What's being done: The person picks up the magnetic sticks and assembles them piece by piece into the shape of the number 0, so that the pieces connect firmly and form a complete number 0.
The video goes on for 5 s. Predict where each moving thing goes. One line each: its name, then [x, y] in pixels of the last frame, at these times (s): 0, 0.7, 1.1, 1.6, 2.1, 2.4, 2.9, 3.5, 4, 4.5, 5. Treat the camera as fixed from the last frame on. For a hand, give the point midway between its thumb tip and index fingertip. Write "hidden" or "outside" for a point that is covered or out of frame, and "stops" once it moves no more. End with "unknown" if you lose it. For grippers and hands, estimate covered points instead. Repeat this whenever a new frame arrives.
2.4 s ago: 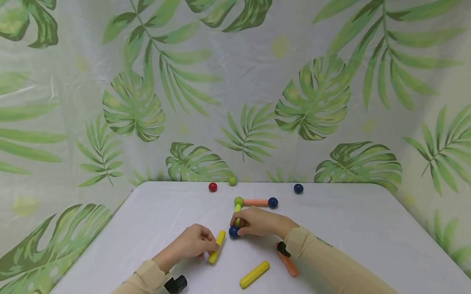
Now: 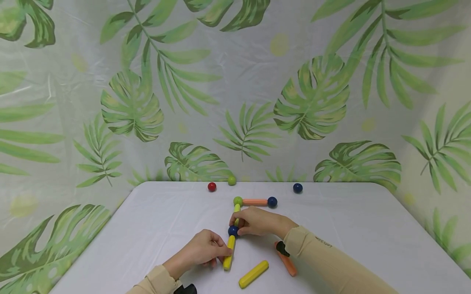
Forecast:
red magnetic ball: [212, 187] [212, 187] [212, 187] [212, 187] [212, 187] [212, 187] [212, 187] [212, 186] [216, 187] [212, 195] [215, 206]
left hand: [234, 251] [232, 249] [223, 227] [215, 195] [215, 183] [216, 182] [217, 183] [218, 184] [221, 186] [218, 194] [219, 207]

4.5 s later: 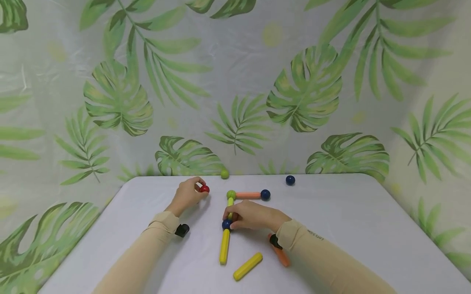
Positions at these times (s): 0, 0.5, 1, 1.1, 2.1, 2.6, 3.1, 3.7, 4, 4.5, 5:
red magnetic ball: [205, 190] [208, 202] [208, 220] [207, 224] [209, 260] [212, 265] [216, 268] [218, 269] stops
left hand: [211, 189] [213, 202] [212, 220] [211, 224] [215, 259] [218, 265] [221, 267] [224, 267] [226, 268] stops
right hand: [231, 224] [231, 224] [231, 224] [231, 224] [231, 223] [231, 223] [231, 224] [231, 224] [231, 224] [231, 224] [244, 226]

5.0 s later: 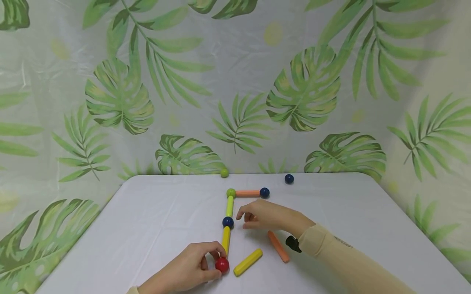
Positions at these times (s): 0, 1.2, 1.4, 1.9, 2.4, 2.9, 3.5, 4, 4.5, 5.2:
right hand: [244, 223] [261, 261] [263, 262] [263, 267] [261, 268] [260, 268] [266, 237] [288, 186] [290, 176] [289, 179]

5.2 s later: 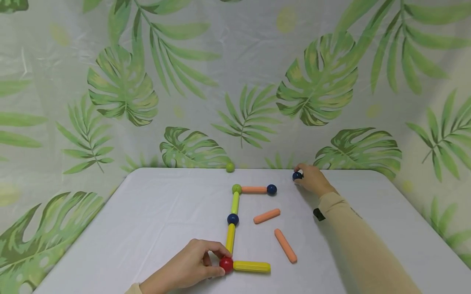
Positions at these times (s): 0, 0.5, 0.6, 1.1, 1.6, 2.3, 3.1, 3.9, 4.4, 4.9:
dark blue magnetic ball: [297, 176] [299, 180] [300, 181] [299, 194] [294, 216] [286, 250] [282, 268] [280, 270] stops
right hand: [297, 176] [298, 179] [299, 180] [297, 193] [293, 214] [285, 250] [281, 269] [279, 271] [278, 271] [283, 259]

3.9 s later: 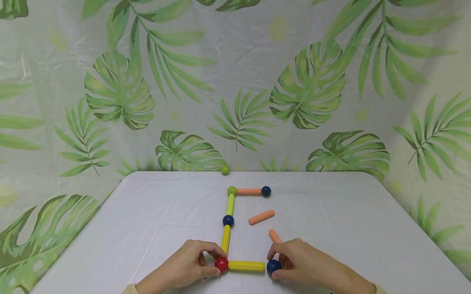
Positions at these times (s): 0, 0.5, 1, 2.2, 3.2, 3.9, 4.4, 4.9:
right hand: [273, 269] [272, 269] [277, 257] [281, 241] [280, 243] [277, 239] stops

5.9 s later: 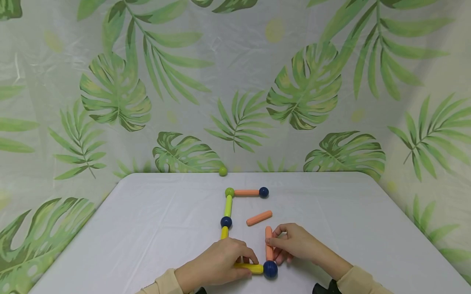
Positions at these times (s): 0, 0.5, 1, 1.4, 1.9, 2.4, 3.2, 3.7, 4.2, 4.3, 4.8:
orange magnetic stick: [259, 218] [259, 218] [259, 218] [259, 218] [261, 217] [260, 214] [252, 208] stops
left hand: [258, 269] [258, 268] [256, 248] [258, 221] [261, 220] [260, 215] [250, 210] [250, 212] [242, 194] [238, 187] [226, 170]

